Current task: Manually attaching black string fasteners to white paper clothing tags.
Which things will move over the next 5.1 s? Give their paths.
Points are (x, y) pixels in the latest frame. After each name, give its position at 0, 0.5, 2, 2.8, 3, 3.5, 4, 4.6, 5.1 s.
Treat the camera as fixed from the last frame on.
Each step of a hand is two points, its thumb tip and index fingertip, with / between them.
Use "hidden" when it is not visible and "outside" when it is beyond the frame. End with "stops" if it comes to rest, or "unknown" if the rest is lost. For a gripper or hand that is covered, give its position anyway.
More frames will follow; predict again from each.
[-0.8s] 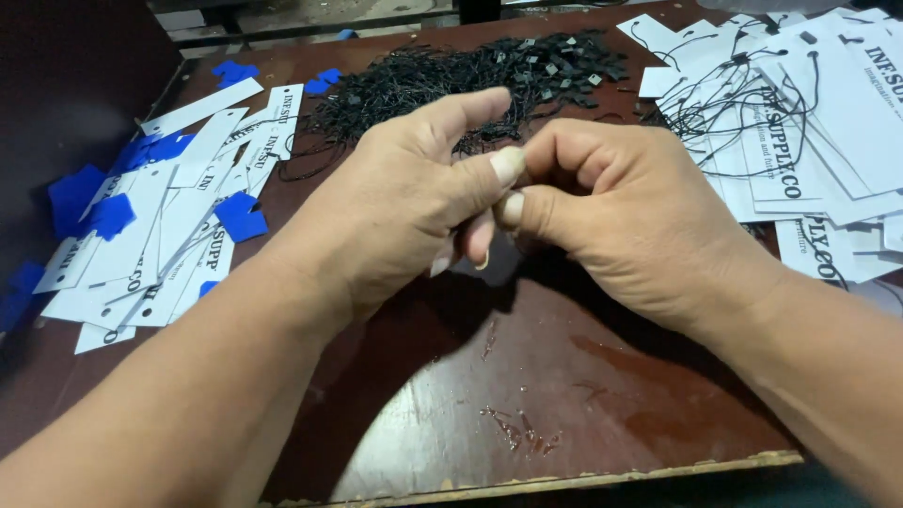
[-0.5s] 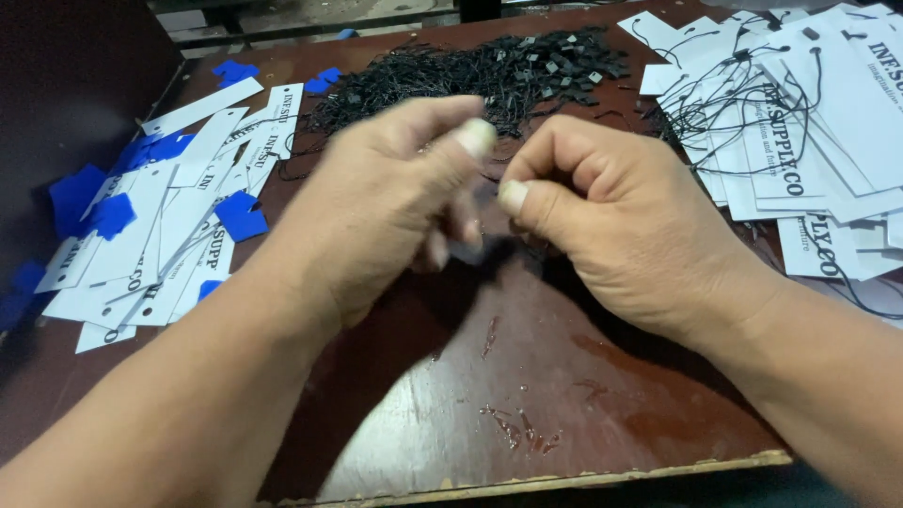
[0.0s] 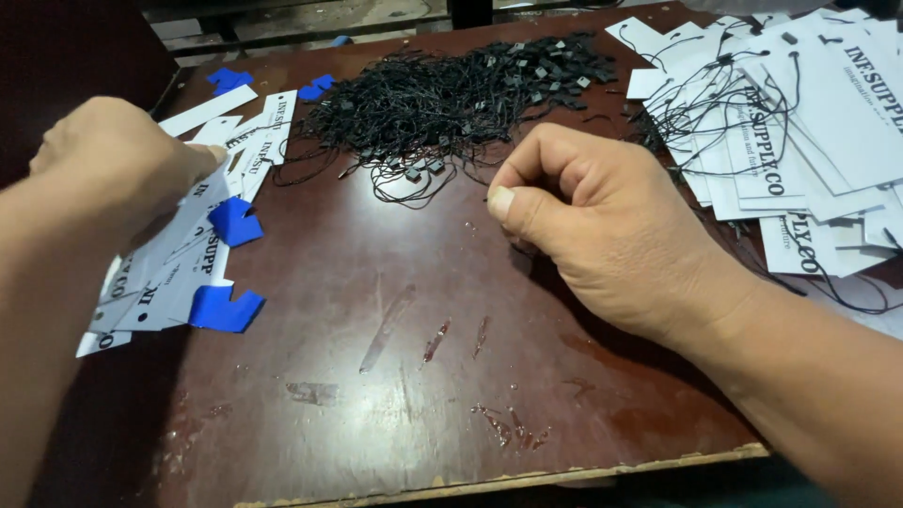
white paper clothing tag: (212, 138) (183, 93) (491, 212) (557, 246) (557, 248) (541, 241) (552, 204) (744, 89) (760, 117)
black string fastener: (491, 200) (483, 209) (533, 231) (504, 173) (503, 179) (494, 171) (466, 145) (676, 52) (698, 88)
left hand: (224, 152)/(160, 188) (179, 81)/(153, 106) (495, 229)/(541, 154) (498, 179)/(486, 194) (494, 180)/(488, 191) (483, 171)/(472, 188) (385, 162)/(382, 154) (395, 172)/(384, 123) (307, 203)/(307, 189)
right hand: (496, 197)/(506, 218) (494, 205)/(500, 226) (542, 156)/(549, 178) (534, 155)/(502, 194) (518, 196)/(502, 199) (519, 180)/(492, 185) (558, 154)/(538, 161) (749, 35)/outside (735, 39)/outside

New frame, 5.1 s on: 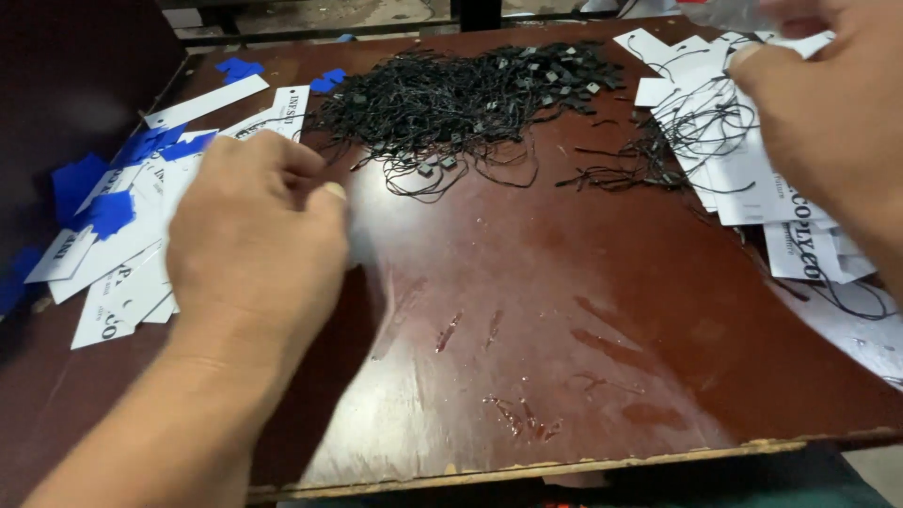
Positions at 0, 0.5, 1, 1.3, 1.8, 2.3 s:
white paper clothing tag: (770, 126) (784, 153) stops
white paper clothing tag: (188, 213) (187, 212) (201, 128) (360, 95) (369, 113) (365, 129)
black string fastener: hidden hidden hidden (426, 178) (423, 175) (446, 167)
left hand: (320, 194)/(320, 180) (219, 199)/(152, 216) (170, 157)/(190, 140) (355, 118)/(352, 59) (367, 116)/(366, 106) (408, 127)/(373, 98)
right hand: (746, 52)/(761, 11) (604, 168)/(584, 162) (588, 178)/(573, 172) (465, 169)/(452, 151) (441, 160)/(463, 170) (471, 146)/(477, 127)

